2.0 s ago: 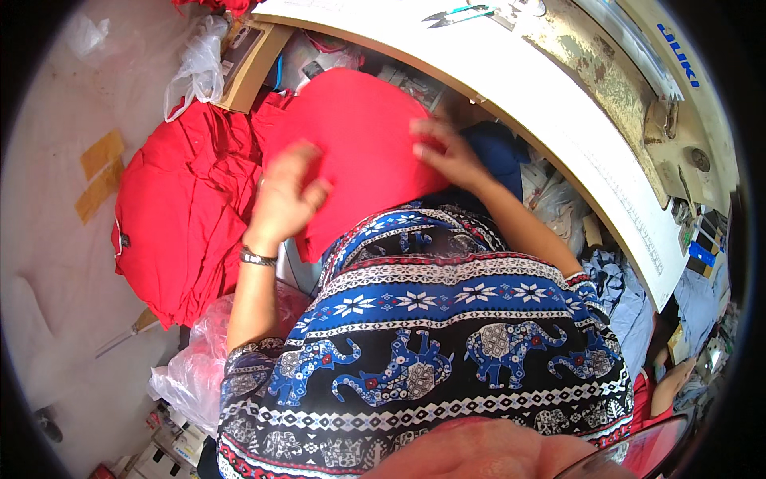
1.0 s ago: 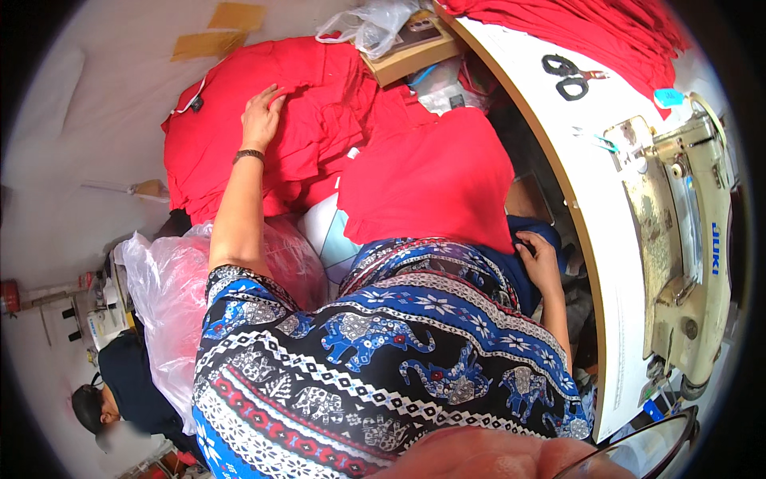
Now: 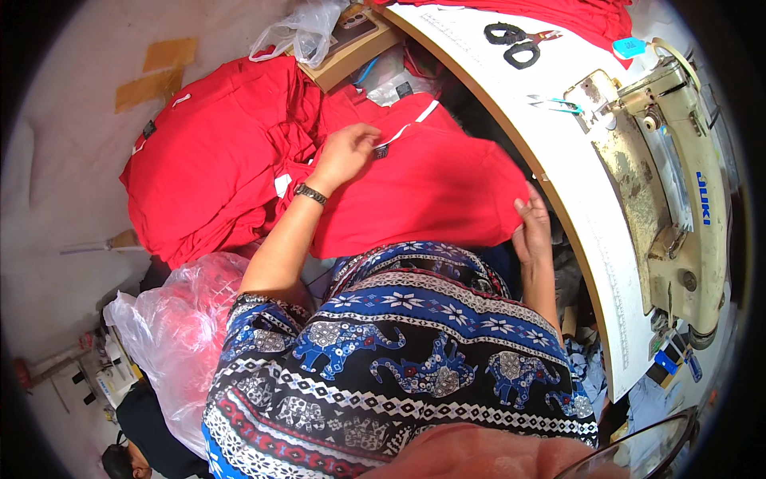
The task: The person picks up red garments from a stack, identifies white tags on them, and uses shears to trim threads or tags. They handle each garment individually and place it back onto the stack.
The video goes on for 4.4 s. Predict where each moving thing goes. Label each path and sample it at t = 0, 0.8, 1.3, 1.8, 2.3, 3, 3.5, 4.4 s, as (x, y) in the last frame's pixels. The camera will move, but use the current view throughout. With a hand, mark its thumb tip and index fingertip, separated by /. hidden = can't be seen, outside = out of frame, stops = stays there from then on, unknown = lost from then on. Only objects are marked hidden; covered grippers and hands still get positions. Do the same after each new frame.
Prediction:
red garment with white neck tape: (413, 192) (392, 186) (405, 167) (423, 164) (426, 165) (427, 163) (431, 161) (424, 150)
left hand: (373, 145)/(379, 136) (365, 139)/(368, 127) (413, 217)/(401, 202) (418, 208)/(408, 195) (428, 218)/(437, 200) (426, 216)/(436, 208) (422, 209)/(425, 208) (423, 193)/(431, 190)
right hand: (515, 202)/(519, 182) (436, 180)/(431, 163) (446, 213)/(444, 204) (427, 214)/(431, 205) (441, 213)/(442, 205) (438, 214)/(443, 202) (439, 218)/(444, 210) (444, 189)/(442, 179)

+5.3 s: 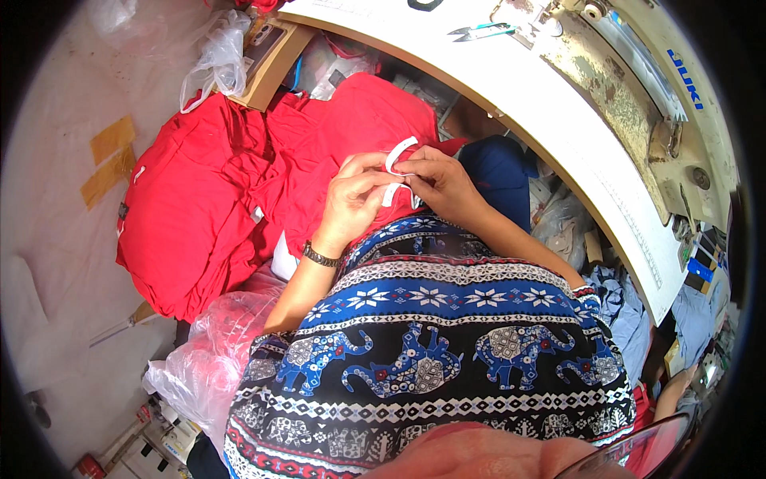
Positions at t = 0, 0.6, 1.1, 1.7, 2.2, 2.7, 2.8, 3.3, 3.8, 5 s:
red garment with white neck tape: (357, 134) (357, 134) (357, 134) (360, 131) (356, 133) (356, 131) (357, 131) (372, 138) (376, 152) (363, 146)
black-handled shears: (424, 4) (424, 4) (424, 4) (424, 4) (424, 4) (424, 4) (424, 4) (424, 4) (415, 7) (373, 204)
left hand: (393, 191)/(398, 179) (375, 177)/(380, 171) (367, 159)/(346, 143) (406, 166)/(391, 145) (407, 164)/(394, 142) (409, 160)/(398, 135) (406, 156)/(397, 135) (403, 129)/(393, 111) outside (350, 234)/(355, 209)
right hand: (410, 179)/(397, 167) (404, 185)/(392, 172) (398, 182)/(404, 169) (403, 194)/(409, 146) (417, 172)/(421, 161) (416, 171)/(420, 167) (416, 171)/(420, 167) (412, 166)/(408, 167) (423, 154)/(416, 164) (415, 172)/(412, 176)

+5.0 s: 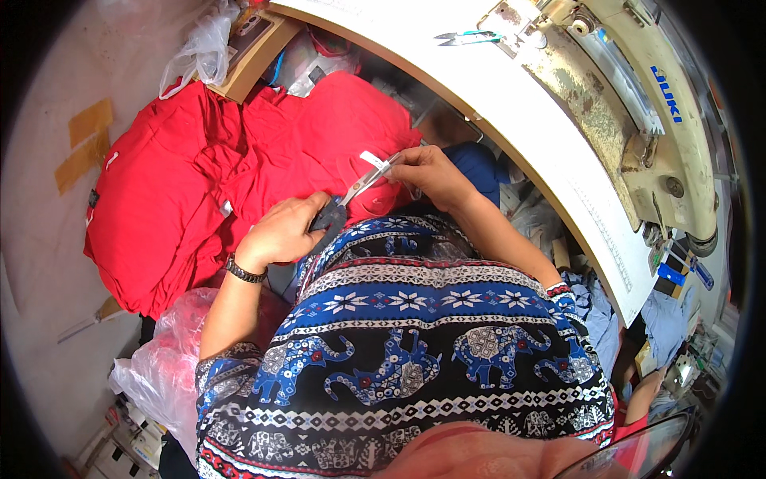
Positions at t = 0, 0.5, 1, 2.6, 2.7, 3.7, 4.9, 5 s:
red garment with white neck tape: (337, 144) (338, 139) (353, 164) (323, 164) stops
red garment with white neck tape: (158, 201) (158, 201) (158, 201) (158, 201) (112, 256) (96, 216) (323, 170) (318, 169)
black-handled shears: (345, 201) (341, 192) (426, 3) (447, 0) stops
left hand: (320, 231)/(326, 206) (323, 228)/(322, 208) (418, 17)/(403, 5) (201, 172)/(180, 154) (200, 178)/(184, 161) (52, 225)/(57, 207) (270, 270)/(268, 255) (258, 261)/(259, 248)
right hand: (389, 172)/(385, 176) (390, 168)/(386, 170) (403, 178)/(399, 162) (459, 175)/(458, 165) (461, 174)/(460, 165) (426, 172)/(421, 161) (441, 197)/(422, 192) (447, 189)/(430, 184)

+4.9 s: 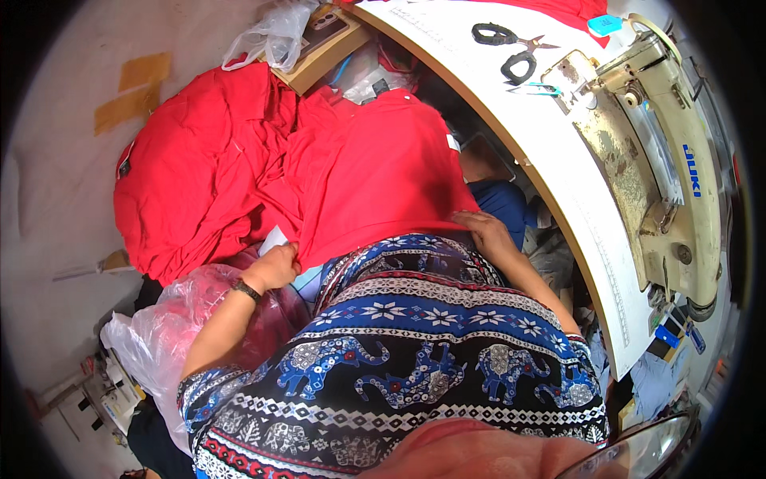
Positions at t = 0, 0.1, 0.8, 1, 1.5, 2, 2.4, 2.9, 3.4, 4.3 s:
red garment with white neck tape: (377, 180) (373, 178) (283, 100) (356, 118) (370, 175) (382, 126) (371, 166) (373, 179) (371, 162) (391, 164)
right hand: (471, 228)/(454, 220) (477, 221)/(463, 213) (306, 223)/(319, 212) (328, 276)/(319, 256) (443, 218)/(442, 205) (468, 61)/(464, 53) (487, 213)/(477, 200) (465, 206)/(460, 197) (443, 211)/(430, 198) (417, 205)/(416, 201)

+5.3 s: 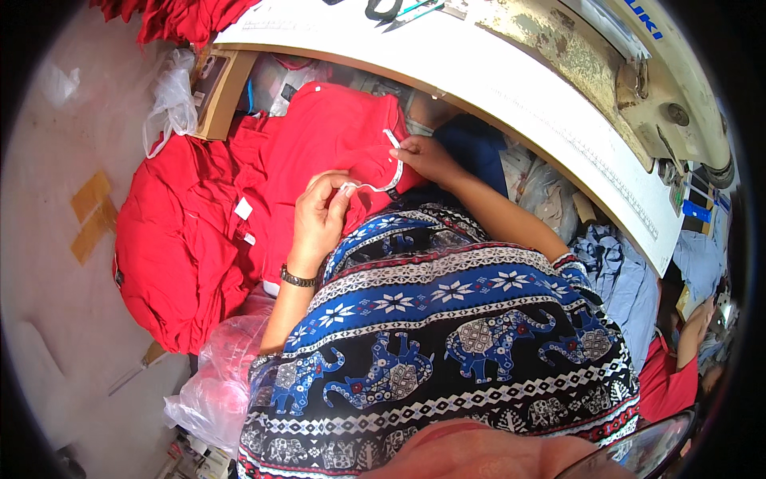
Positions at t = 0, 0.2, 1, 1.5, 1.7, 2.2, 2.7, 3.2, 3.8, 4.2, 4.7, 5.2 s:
red garment with white neck tape: (335, 150) (320, 151) (318, 147) (319, 147) (319, 146) (316, 147) (314, 145) (322, 143) (315, 144) (282, 180) (287, 176) (308, 151)
left hand: (349, 186)/(349, 183) (337, 197)/(341, 193) (346, 187)/(339, 162) (342, 189)/(341, 178) (334, 186)/(333, 179) (314, 182)/(307, 177) (333, 169)/(326, 164) (346, 175)/(339, 163) (347, 176)/(341, 170) (365, 167)/(362, 157) (375, 172)/(371, 161) (366, 169)/(358, 172)
right hand: (392, 152)/(400, 154) (376, 139)/(381, 135) (358, 177)/(350, 165) (356, 183)/(343, 171) (357, 184)/(348, 173) (358, 197)/(359, 184) (363, 193)/(368, 157) (362, 176)/(360, 167) (365, 177)/(361, 166) (364, 211)/(346, 144) (371, 186)/(360, 156) (369, 175)/(364, 161)

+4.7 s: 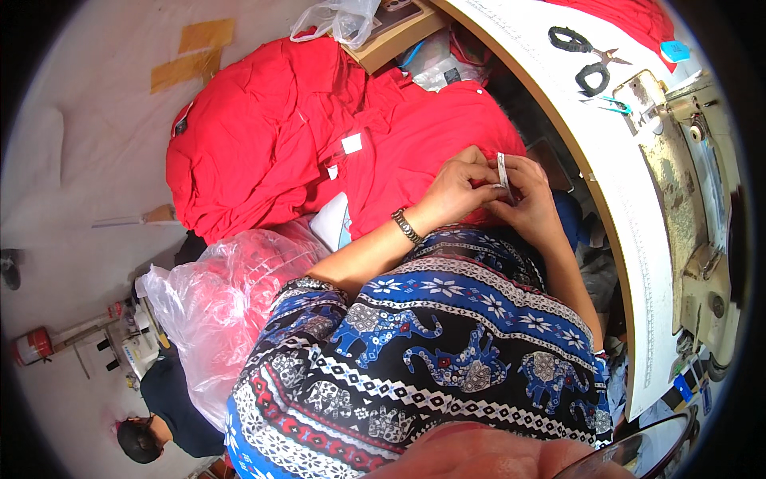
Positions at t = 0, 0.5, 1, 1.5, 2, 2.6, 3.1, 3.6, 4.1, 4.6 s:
red garment with white neck tape: (425, 146) (459, 139) (473, 139) (474, 138) (469, 136) (472, 176) (461, 164) (462, 151) stops
black-handled shears: (592, 57) (592, 57) (592, 57) (592, 57) (592, 57) (592, 57) (520, 40) (430, 200) (450, 201) (436, 200)
left hand: (499, 196)/(502, 184) (493, 188)/(486, 186) (487, 194)/(488, 167) (484, 191)/(485, 184) (484, 170)/(479, 156) (568, 69)/(561, 49) (498, 48)/(486, 36) (391, 226)/(398, 206) (415, 224)/(422, 199) (397, 219)/(412, 202)
right hand: (489, 204)/(497, 175) (494, 195)/(496, 181) (493, 193)/(490, 183) (492, 193)/(489, 188) (489, 187)/(487, 185) (495, 183)/(487, 180) (501, 182)/(488, 179) (496, 183)/(485, 179) (492, 191)/(483, 192) (488, 190)/(481, 192)

